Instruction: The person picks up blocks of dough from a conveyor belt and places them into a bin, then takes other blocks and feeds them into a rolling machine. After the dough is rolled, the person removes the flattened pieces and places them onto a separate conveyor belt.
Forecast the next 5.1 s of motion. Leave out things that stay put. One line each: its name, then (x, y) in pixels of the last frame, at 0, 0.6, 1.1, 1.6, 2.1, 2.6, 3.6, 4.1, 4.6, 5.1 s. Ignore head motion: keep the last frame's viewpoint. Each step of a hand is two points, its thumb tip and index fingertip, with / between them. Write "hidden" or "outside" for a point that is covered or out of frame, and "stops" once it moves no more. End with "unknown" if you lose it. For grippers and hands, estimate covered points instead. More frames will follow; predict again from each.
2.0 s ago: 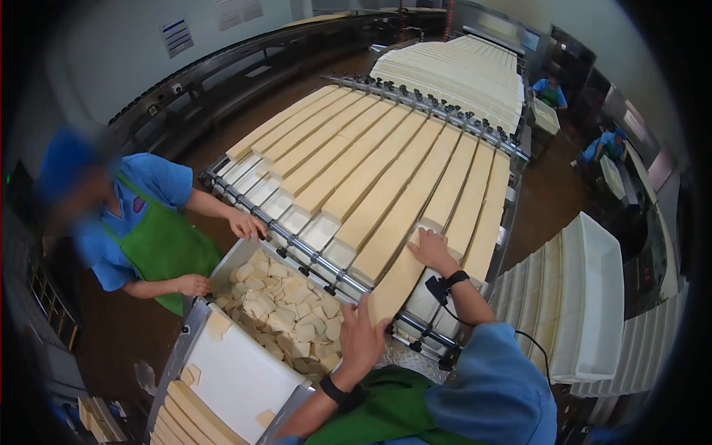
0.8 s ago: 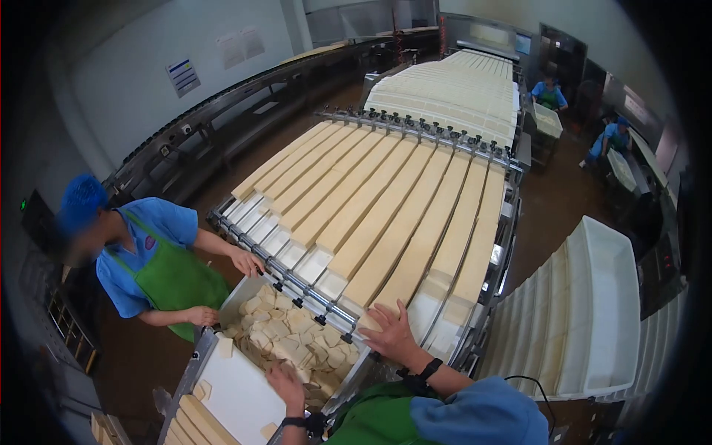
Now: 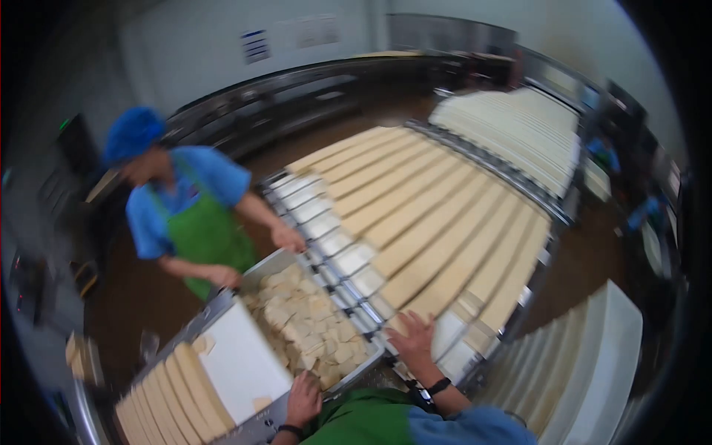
long pale dough block: (189, 398) (189, 398) (189, 398) (189, 398) (189, 398) (189, 398) (180, 384) (202, 363) (218, 364) (226, 364)
left hand: (321, 395)/(320, 385) (323, 388)/(320, 384) (324, 388)/(320, 385) (323, 388)/(318, 385) (324, 388)/(318, 385) (320, 387)/(317, 383) (234, 409)/(211, 415) (239, 403)/(214, 395) (244, 403)/(215, 392) (247, 399)/(224, 392)
right hand: (390, 341)/(388, 331) (388, 334)/(387, 326) (394, 333)/(390, 323) (400, 328)/(395, 320) (397, 325)/(393, 319) (400, 325)/(395, 321) (185, 354)/(177, 338) (228, 327)/(227, 320) (241, 324)/(240, 312) (249, 347)/(249, 327)

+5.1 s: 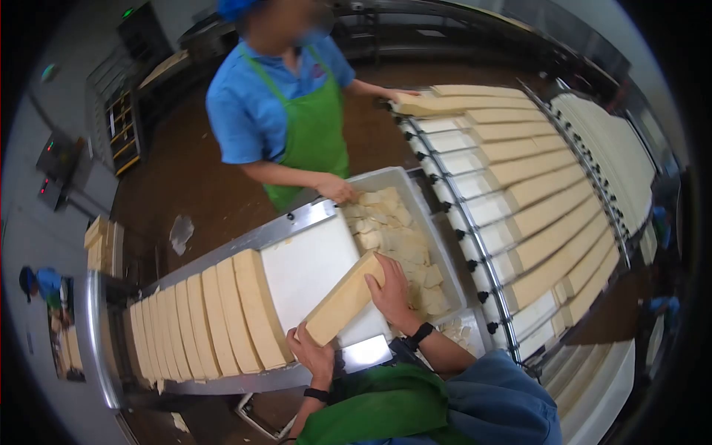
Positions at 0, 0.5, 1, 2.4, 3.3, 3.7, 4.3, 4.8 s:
long pale dough block: (345, 299) (362, 306) (347, 292) (503, 308) (546, 314) (549, 310) (561, 299) (560, 298)
left hand: (328, 335)/(303, 323) (352, 327)/(320, 313) (369, 326)/(337, 302) (442, 324)/(434, 295) (522, 338)/(522, 308) (523, 335)/(524, 302) (517, 325)/(526, 298) (390, 315)/(378, 298)
right hand: (366, 278)/(375, 255) (394, 294)/(391, 266) (381, 280)/(371, 255) (524, 301)/(544, 287) (566, 282)/(565, 282) (574, 283)/(574, 281) (521, 325)/(539, 301) (517, 321)/(540, 293)

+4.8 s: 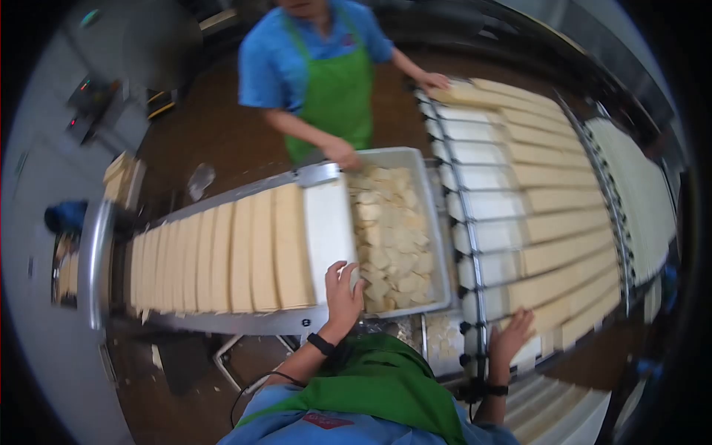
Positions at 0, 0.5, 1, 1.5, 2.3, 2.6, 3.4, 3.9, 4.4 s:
long pale dough block: (543, 318) (552, 305) stops
long pale dough block: (293, 247) (294, 245) (297, 248) (322, 241) (515, 342) (513, 366) (530, 359) (540, 354) (546, 349)
left hand: (362, 283)/(353, 262) (313, 300)/(279, 289) (315, 298)/(279, 285) (320, 289)/(287, 270) (460, 363)/(485, 329) (471, 399)/(491, 365) (488, 381)/(499, 353) (498, 373)/(507, 344) (486, 366)/(508, 347)
right hand: (493, 329)/(524, 307) (318, 230)/(311, 208) (278, 208)/(285, 194) (325, 200)/(341, 189) (557, 339)/(564, 340) (548, 337)/(548, 343) (549, 335)/(564, 333) (545, 352)/(559, 347) (489, 372)/(517, 353)

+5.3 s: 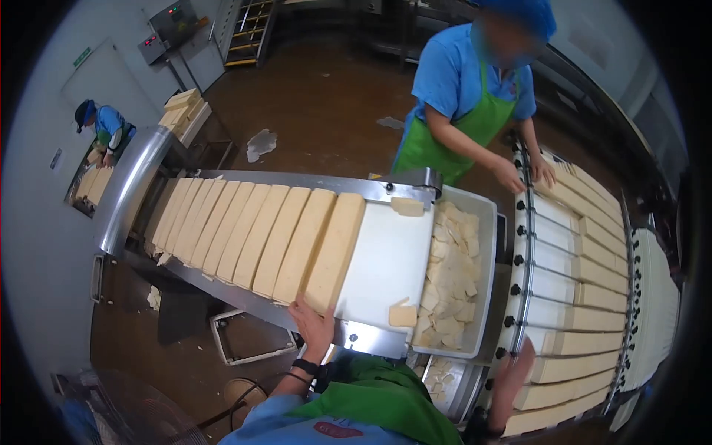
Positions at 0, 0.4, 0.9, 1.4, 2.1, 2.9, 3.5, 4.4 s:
long pale dough block: (335, 251) (339, 251) (359, 264) (399, 270) (555, 283) (568, 283) (573, 289) (573, 289)
long pale dough block: (281, 240) (281, 240) (281, 240) (281, 240) (281, 240) (281, 240) (281, 240) (345, 251)
left hand: (329, 308)/(298, 293) (338, 307)/(309, 289) (348, 309)/(322, 281) (363, 305)/(347, 277) (533, 288)/(548, 261) (530, 275)/(529, 258) (366, 276)/(351, 261) (331, 299)/(312, 273)
right hand: (505, 359)/(522, 337) (351, 216)/(354, 199) (374, 225)/(390, 216) (421, 252)/(439, 244) (567, 276)/(572, 287) (533, 278)/(551, 266) (494, 254)/(510, 234) (367, 220)/(381, 209)

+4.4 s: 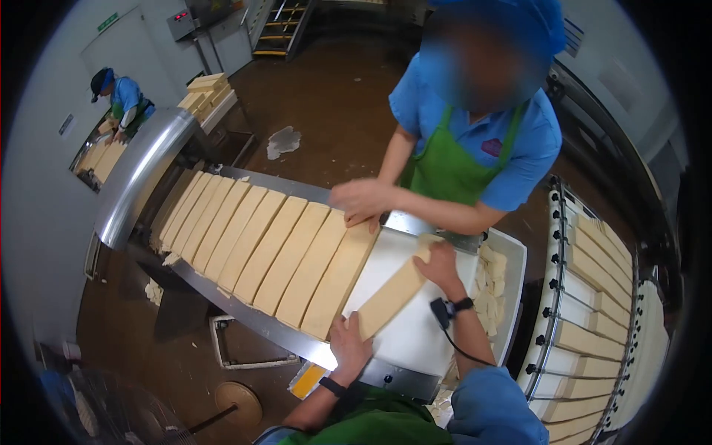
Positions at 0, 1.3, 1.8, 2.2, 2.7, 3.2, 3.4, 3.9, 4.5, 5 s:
long pale dough block: (394, 293) (571, 363) (583, 363) (583, 365) stops
long pale dough block: (291, 258) (291, 258) (291, 258) (291, 258) (291, 258) (291, 258) (291, 258) (291, 258) (340, 274) (373, 289)
left hand: (370, 339)/(355, 313) (559, 363)/(571, 338) (547, 355)/(561, 340) (536, 351)/(552, 334) (466, 355)/(475, 341) (447, 351)/(451, 336) (446, 323)/(445, 313) (348, 331)/(337, 315) (335, 327)/(304, 308) (353, 332)/(334, 307)
right hand: (415, 259)/(429, 248) (575, 359)/(585, 364) (552, 360)/(569, 348) (544, 361)/(552, 348) (547, 359)/(549, 351) (548, 358)/(549, 351) (546, 357)/(554, 344) (539, 344)/(554, 328) (356, 238)/(364, 221) (394, 257)/(406, 243)

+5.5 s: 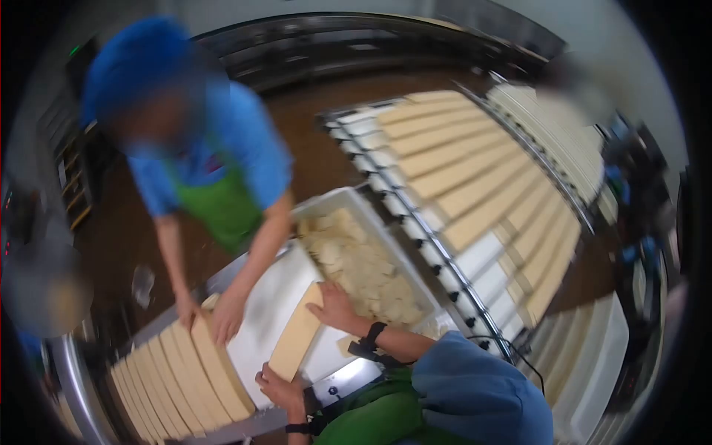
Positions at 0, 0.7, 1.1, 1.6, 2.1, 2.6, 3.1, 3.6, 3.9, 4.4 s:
long pale dough block: (297, 333) (497, 247) (505, 242) (518, 229) (506, 235) (495, 243) (489, 254) (453, 253) (453, 253) hidden
long pale dough block: (204, 376) (204, 376) (204, 376) (204, 376) (204, 376) (204, 376) (204, 376) (222, 360) (224, 356) (279, 332)
left hand: (294, 374)/(269, 361) (474, 287)/(462, 256) (471, 268)/(460, 247) (457, 267)/(466, 242) (391, 291)/(383, 275) (343, 330)/(335, 321) (256, 389)/(236, 392) (257, 394)/(231, 402) (259, 388)/(230, 396) (282, 374)/(250, 359)
right hand: (308, 305)/(319, 285) (490, 228)/(498, 229) (490, 231)/(505, 225) (464, 269)/(472, 246) (463, 275)/(458, 262) (460, 268)/(456, 264) (427, 274)/(425, 247) (209, 325)/(200, 309) (205, 324)/(201, 307) (289, 295)/(298, 271)

